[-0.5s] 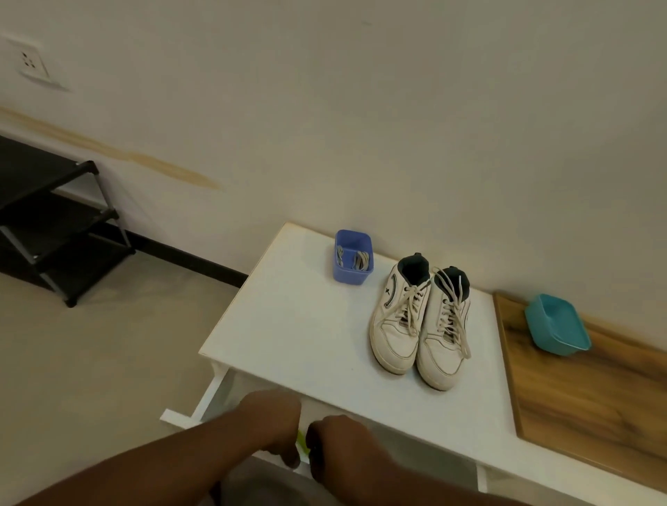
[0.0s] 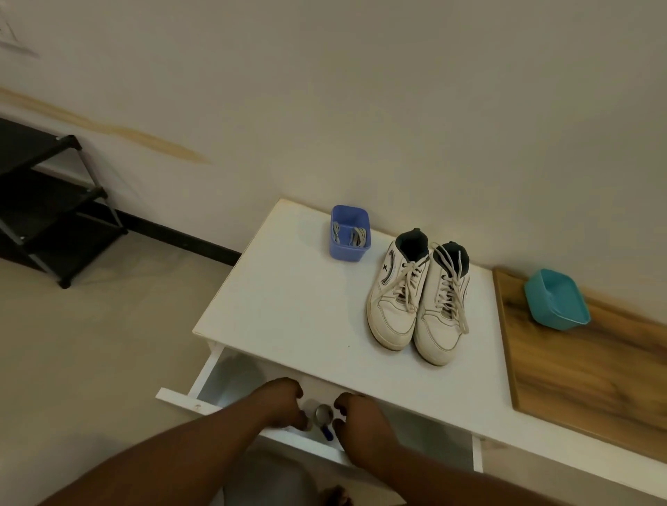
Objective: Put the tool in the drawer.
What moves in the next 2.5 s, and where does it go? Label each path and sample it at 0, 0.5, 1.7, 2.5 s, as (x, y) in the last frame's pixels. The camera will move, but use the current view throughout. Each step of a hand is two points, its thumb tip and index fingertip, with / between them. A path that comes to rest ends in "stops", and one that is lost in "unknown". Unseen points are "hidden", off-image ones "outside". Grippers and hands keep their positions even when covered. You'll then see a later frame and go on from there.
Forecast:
white drawer: (323, 428) (324, 437) (334, 399) (378, 408)
left hand: (310, 425)/(296, 398) (301, 447)/(314, 391) (317, 397)/(321, 373) (416, 321)/(415, 285)
right hand: (335, 422)/(338, 418) (318, 460)/(327, 405) (348, 387)/(339, 378) (422, 325)/(436, 297)

